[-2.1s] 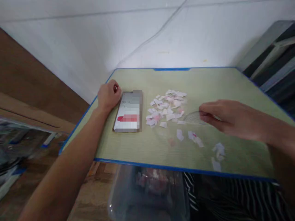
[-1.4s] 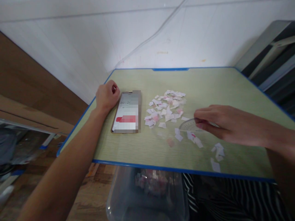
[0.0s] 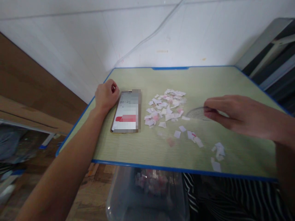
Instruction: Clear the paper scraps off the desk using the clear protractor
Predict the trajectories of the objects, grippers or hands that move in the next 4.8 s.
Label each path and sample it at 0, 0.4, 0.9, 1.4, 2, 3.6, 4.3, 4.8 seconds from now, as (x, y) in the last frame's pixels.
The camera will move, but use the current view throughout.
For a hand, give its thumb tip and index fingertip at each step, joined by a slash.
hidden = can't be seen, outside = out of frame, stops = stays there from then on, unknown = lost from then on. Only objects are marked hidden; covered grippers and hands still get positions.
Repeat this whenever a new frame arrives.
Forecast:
clear plastic protractor: (201, 114) (200, 117) (193, 126) (195, 128) (203, 126) (224, 162) (245, 169) (242, 147)
small bunch of white paper scraps: (206, 145) (206, 145) (206, 145) (206, 145) (206, 145) (223, 167) hidden hidden
right hand: (204, 114)/(213, 121) (204, 114)/(214, 121) (198, 126)/(207, 133) (197, 126)/(207, 134) (202, 125)/(215, 132) (231, 160)/(230, 169) (252, 170)/(247, 177) (251, 148)/(250, 155)

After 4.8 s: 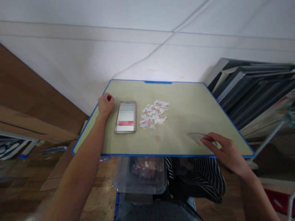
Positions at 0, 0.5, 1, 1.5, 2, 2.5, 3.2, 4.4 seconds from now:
clear plastic protractor: (198, 139) (186, 137) (173, 125) (167, 126) (157, 136) (163, 128) (163, 132) (196, 151)
right hand: (201, 139)/(202, 143) (188, 138)/(191, 143) (176, 125)/(180, 130) (170, 126)/(174, 131) (162, 135)/(163, 140) (167, 127)/(170, 132) (168, 129)/(171, 135) (198, 146)/(207, 154)

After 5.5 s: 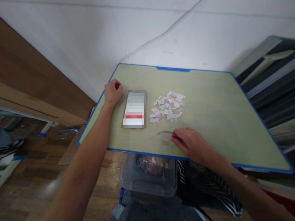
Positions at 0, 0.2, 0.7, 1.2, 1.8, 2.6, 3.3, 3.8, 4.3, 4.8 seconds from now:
clear plastic protractor: (166, 136) (169, 125) (167, 126) (167, 123) (163, 123) (170, 126) (176, 118) (172, 119) (172, 120) (169, 120)
right hand: (174, 135)/(175, 140) (173, 126)/(175, 132) (171, 125)/(175, 130) (171, 123)/(177, 128) (167, 121)/(171, 127) (173, 122)/(179, 129) (181, 118)/(187, 124) (177, 117)/(183, 123) (176, 120)/(182, 126) (176, 119)/(183, 125)

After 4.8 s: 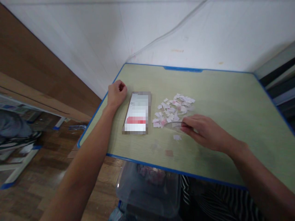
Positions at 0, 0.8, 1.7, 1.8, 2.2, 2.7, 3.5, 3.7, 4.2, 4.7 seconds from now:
clear plastic protractor: (175, 127) (183, 133) (181, 130) (184, 128) (186, 129) (193, 133) (184, 132) (176, 135) (173, 132) (177, 135)
right hand: (183, 127)/(190, 134) (187, 130)/(194, 138) (187, 129)/(193, 136) (189, 128)/(195, 135) (192, 128)/(200, 137) (195, 131)/(205, 140) (190, 131)/(200, 140) (181, 134)/(190, 142) (180, 131)/(189, 138) (182, 134)/(191, 142)

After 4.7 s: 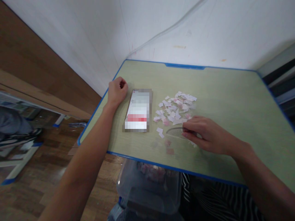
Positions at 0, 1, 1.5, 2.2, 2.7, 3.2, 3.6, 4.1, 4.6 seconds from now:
clear plastic protractor: (177, 133) (180, 129) (181, 123) (180, 130) (176, 131) (176, 129) (185, 130) (179, 124) (181, 126)
right hand: (183, 132)/(192, 140) (186, 127)/(194, 135) (185, 125)/(192, 133) (183, 129)/(193, 136) (181, 131)/(189, 138) (182, 129)/(189, 137) (189, 129)/(198, 137) (183, 126)/(192, 133) (183, 125)/(192, 131)

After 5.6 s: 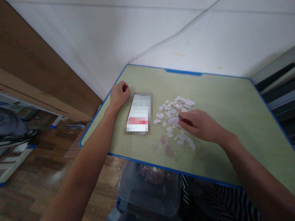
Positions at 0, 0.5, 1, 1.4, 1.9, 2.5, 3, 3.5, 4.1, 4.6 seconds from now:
clear plastic protractor: (175, 121) (172, 119) (173, 120) (183, 130) (177, 121) (177, 124) (181, 122) (170, 124) (173, 125) (168, 133)
right hand: (177, 121)/(186, 125) (177, 119)/(185, 122) (176, 122)/(185, 126) (183, 128)/(195, 133) (181, 122)/(191, 127) (181, 125)/(189, 130) (184, 125)/(194, 130) (175, 125)/(183, 129) (177, 127)/(187, 132) (172, 132)/(180, 137)

